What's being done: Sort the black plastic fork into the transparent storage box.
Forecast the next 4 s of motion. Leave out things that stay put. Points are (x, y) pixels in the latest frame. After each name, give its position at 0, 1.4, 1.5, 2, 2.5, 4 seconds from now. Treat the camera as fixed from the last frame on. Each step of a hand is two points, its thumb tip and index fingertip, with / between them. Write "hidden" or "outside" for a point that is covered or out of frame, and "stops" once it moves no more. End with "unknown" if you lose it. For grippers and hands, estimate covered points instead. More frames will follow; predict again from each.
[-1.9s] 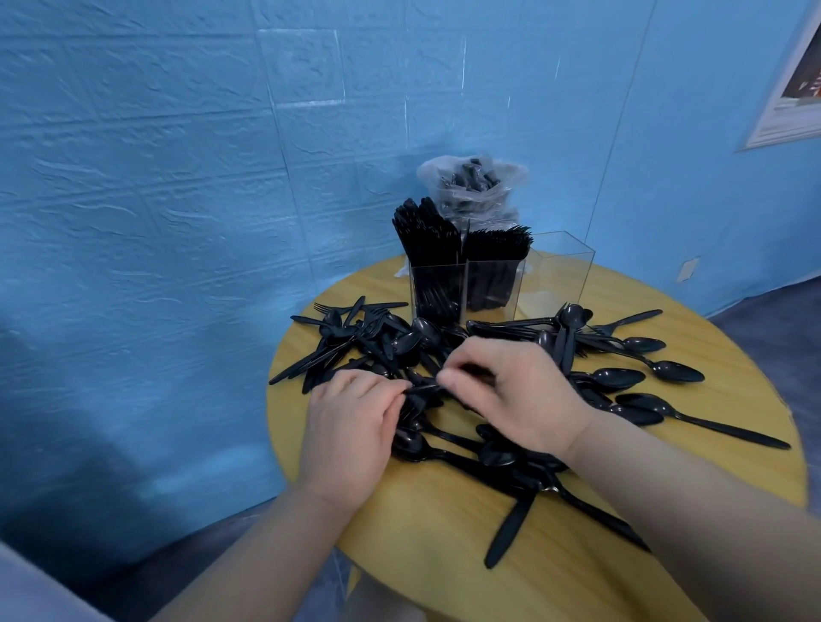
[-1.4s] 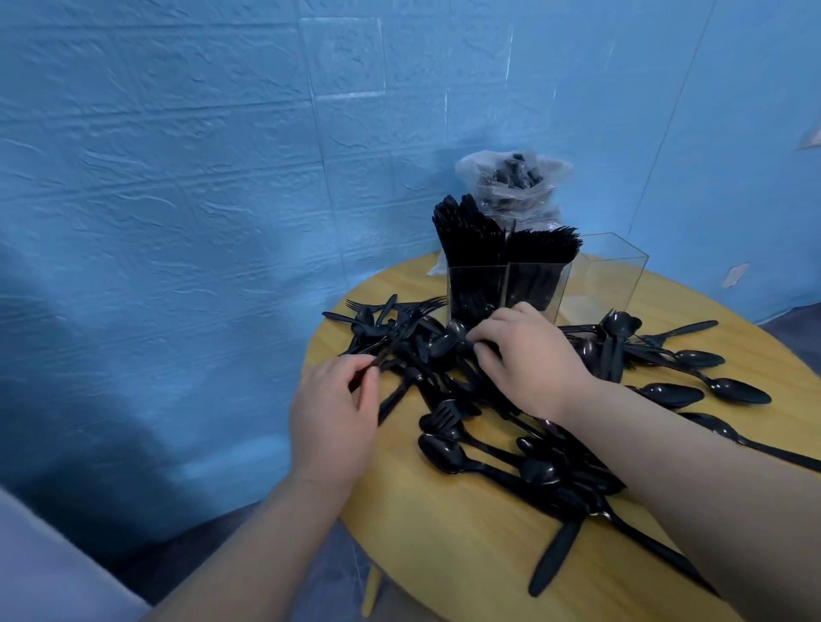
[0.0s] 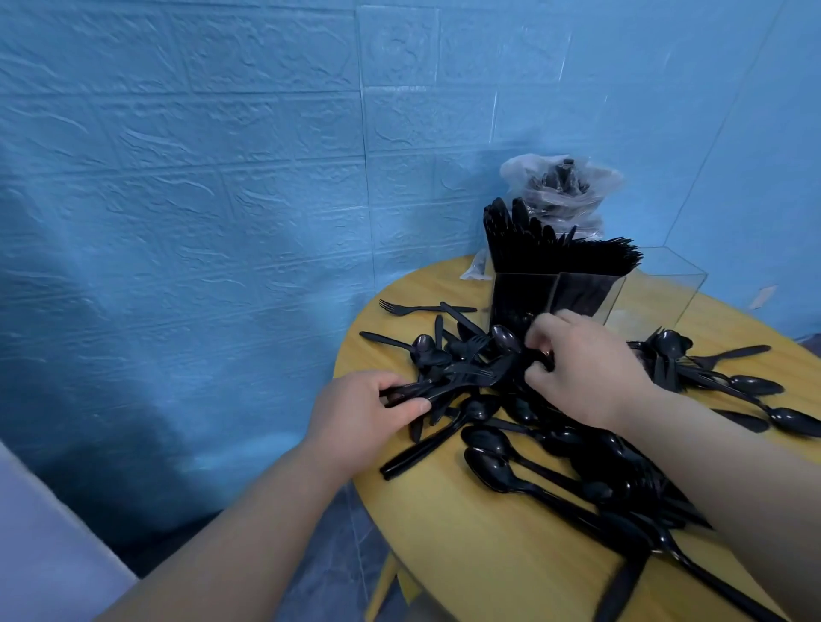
black plastic fork: (436, 385) (419, 367) (419, 366) (402, 351) (494, 344) (575, 342)
black plastic fork: hidden (449, 396) (455, 394) (491, 373) (513, 378) (583, 339)
left hand: (429, 397)/(423, 396) (412, 375)/(410, 376) (412, 375)/(412, 379) (385, 355)/(393, 371) (451, 348)/(438, 387) (557, 361)/(533, 390)
right hand: (527, 356)/(525, 342) (494, 398)/(478, 367) (495, 395)/(483, 379) (558, 366)/(540, 371) (575, 377)/(563, 356) (628, 341)/(624, 319)

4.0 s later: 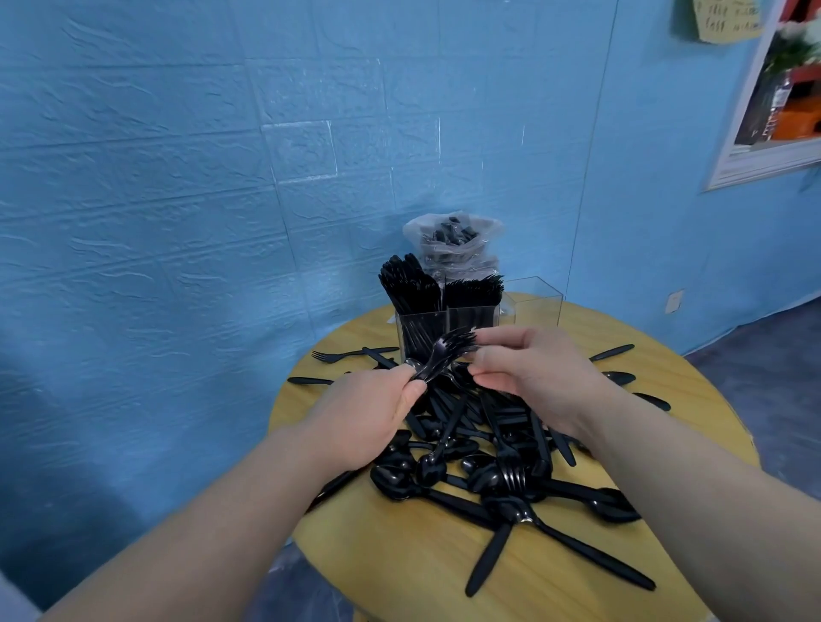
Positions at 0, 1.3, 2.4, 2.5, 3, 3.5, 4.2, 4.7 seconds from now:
black plastic fork: (351, 354) (351, 354) (351, 354) (351, 354) (342, 360) (323, 323) (492, 373) (505, 394)
black plastic fork: (434, 363) (486, 232) hidden hidden hidden hidden hidden hidden
black plastic fork: (439, 360) (486, 232) hidden hidden hidden hidden hidden hidden
left hand: (423, 380)/(405, 406) (452, 278)/(441, 246) (305, 389)/(301, 365) (301, 381)/(292, 356) (314, 383)/(320, 366) (330, 395)/(335, 391) (395, 449)/(369, 397) (393, 428)/(375, 388)
right hand: (471, 357)/(467, 341) (543, 201)/(527, 196) (389, 357)/(368, 351) (367, 360)/(346, 350) (353, 354)/(352, 355) (331, 328)/(326, 327) (504, 377)/(505, 377) (482, 413)/(508, 419)

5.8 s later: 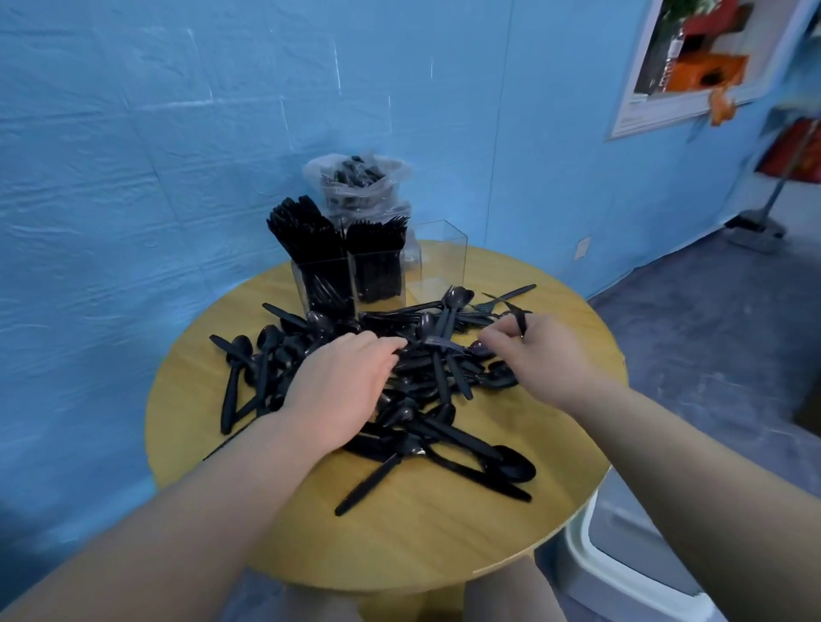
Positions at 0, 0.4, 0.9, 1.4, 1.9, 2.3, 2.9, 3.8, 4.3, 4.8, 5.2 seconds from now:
black plastic fork: (517, 314) (500, 279) (497, 274) (466, 303) (468, 288) (510, 247) (462, 243) (479, 236) (464, 235) (472, 243) (392, 312)
black plastic fork: (505, 296) (491, 306) (475, 299) (454, 310) (458, 296) (505, 259) (449, 255) (465, 307) (387, 286) (362, 290) (364, 290)
black plastic fork: hidden hidden (432, 314) (393, 290) (378, 283) (393, 261) (395, 285) (361, 282) (377, 293) (359, 290) (361, 289)
left hand: (393, 348)/(408, 323) (396, 313)/(399, 317) (449, 325)/(422, 313) (393, 307)/(380, 310) (375, 290)/(367, 276) (373, 273)/(374, 301) (394, 299)/(386, 329) (340, 309)/(351, 337) (375, 317)/(372, 342) (343, 307)/(357, 325) (342, 303)/(361, 328)
right hand: (482, 335)/(488, 357) (503, 290)/(492, 289) (495, 289)/(506, 295) (454, 324)/(461, 320) (458, 300)/(468, 306) (488, 263)/(503, 276) (427, 268)/(461, 284) (450, 263)/(455, 287) (402, 257)/(410, 262) (453, 247)/(443, 248) (415, 274)/(416, 264)

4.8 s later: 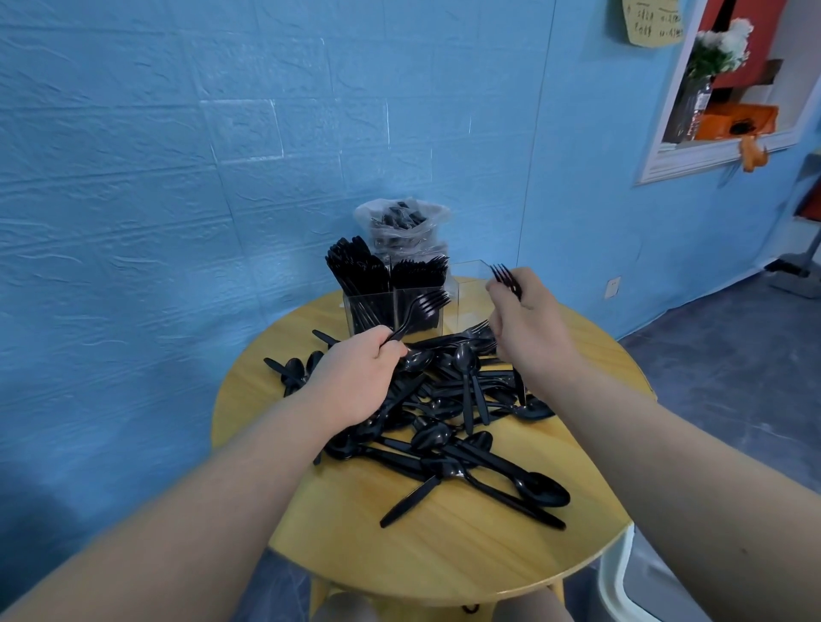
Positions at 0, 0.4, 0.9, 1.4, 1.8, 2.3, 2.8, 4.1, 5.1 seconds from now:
black plastic fork: (511, 285) (438, 343) (434, 326) (436, 233) (425, 246) hidden hidden hidden hidden
black plastic fork: (408, 322) (410, 322) (432, 329) (436, 233) (425, 246) hidden hidden hidden hidden
black plastic fork: (408, 322) (410, 322) (432, 329) (436, 233) (425, 246) hidden hidden hidden hidden
black plastic fork: hidden hidden hidden hidden hidden hidden hidden (426, 316) (455, 303)
black plastic fork: hidden hidden hidden (451, 332) (451, 332) (451, 332) (461, 333) (453, 339) (456, 301)
left hand: (394, 337)/(404, 353) (393, 333)/(408, 356) (429, 342)/(429, 362) (403, 268)/(393, 237) (405, 283)/(397, 239) (410, 309)/(414, 291) (443, 347)/(439, 350) (400, 321)/(403, 326) (434, 309)/(441, 314)
right hand: (493, 287)/(484, 288) (459, 310)/(461, 302) (453, 301)/(448, 276) (491, 194)/(477, 191) (435, 216)/(429, 220) (480, 259)/(465, 256) (490, 334)/(495, 331) (484, 321)/(486, 320) (485, 286)/(482, 280)

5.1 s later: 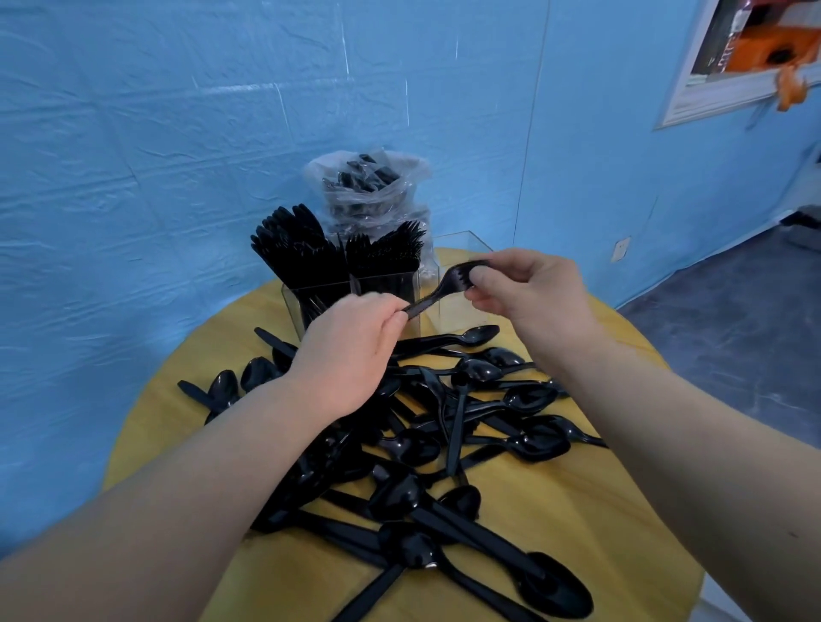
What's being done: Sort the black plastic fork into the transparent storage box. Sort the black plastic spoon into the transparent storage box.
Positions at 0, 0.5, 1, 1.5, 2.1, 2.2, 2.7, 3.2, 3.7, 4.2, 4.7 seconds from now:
black plastic fork: (431, 298) (388, 216) hidden hidden hidden hidden hidden hidden hidden hidden hidden
black plastic fork: (431, 298) (386, 215) hidden hidden hidden hidden hidden hidden hidden hidden hidden
black plastic spoon: hidden hidden hidden hidden hidden hidden hidden hidden hidden (339, 544) (353, 527)
left hand: (401, 308)/(413, 312) (347, 292)/(354, 247) (361, 320)/(378, 285) (464, 515)/(440, 424) (440, 483)/(423, 453) (440, 482)/(423, 455) (438, 484)/(426, 464) (399, 444)/(406, 433) (299, 545)/(311, 491) (323, 557)/(329, 481) (322, 544)/(338, 500)
right hand: (472, 274)/(468, 266) (413, 164)/(400, 165) (437, 235)/(416, 219) (516, 433)/(503, 411) (522, 401)/(526, 395) (524, 399)/(523, 383) (517, 428)/(484, 405) (489, 409)/(472, 389) (440, 482)/(442, 416) (392, 548)/(397, 455) (418, 494)/(408, 456)

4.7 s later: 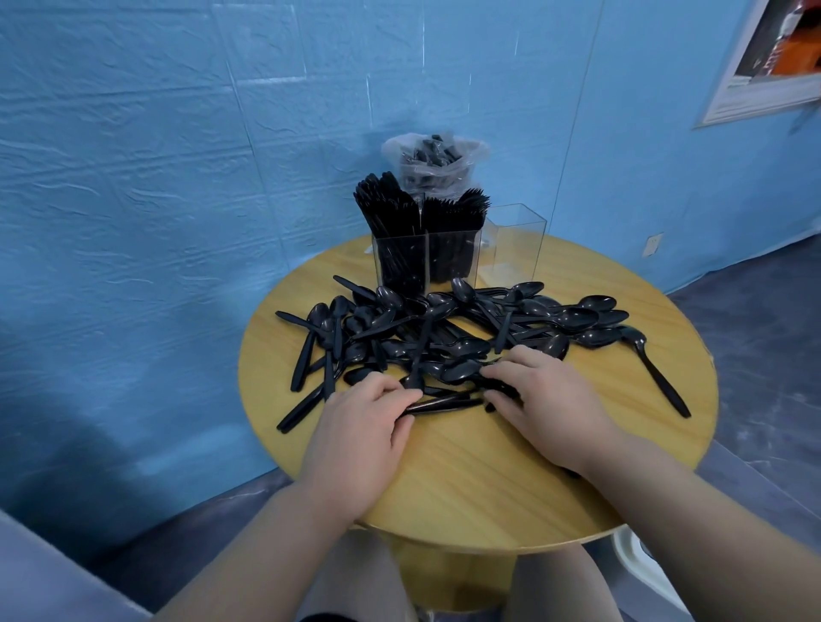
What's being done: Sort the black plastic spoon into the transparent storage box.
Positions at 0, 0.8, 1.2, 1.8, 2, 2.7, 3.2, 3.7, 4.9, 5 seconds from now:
black plastic spoon: (436, 403) (438, 370) (445, 350) (474, 323) (467, 314) (469, 337) (466, 357) (436, 322) (435, 322) (449, 335)
bunch of black plastic spoons: (485, 377) (526, 334) (544, 328) (516, 338) (524, 339) (501, 356) (496, 366) (531, 348) (467, 351) (464, 341)
left hand: (411, 416)/(422, 389) (413, 378)/(419, 361) (419, 350)/(427, 339) (467, 309)/(460, 338) (426, 284)/(434, 292) (459, 301)/(451, 308) (460, 311)/(481, 301) (415, 270)/(433, 271) (438, 319)/(449, 310) (458, 331)/(477, 315)
right hand: (484, 387)/(474, 364) (524, 345)/(512, 318) (536, 325)/(520, 317) (506, 326)/(495, 342) (511, 325)/(510, 350) (478, 336)/(493, 364) (471, 333)/(484, 362) (511, 306)/(503, 332) (505, 304)/(500, 297) (490, 305)/(493, 305)

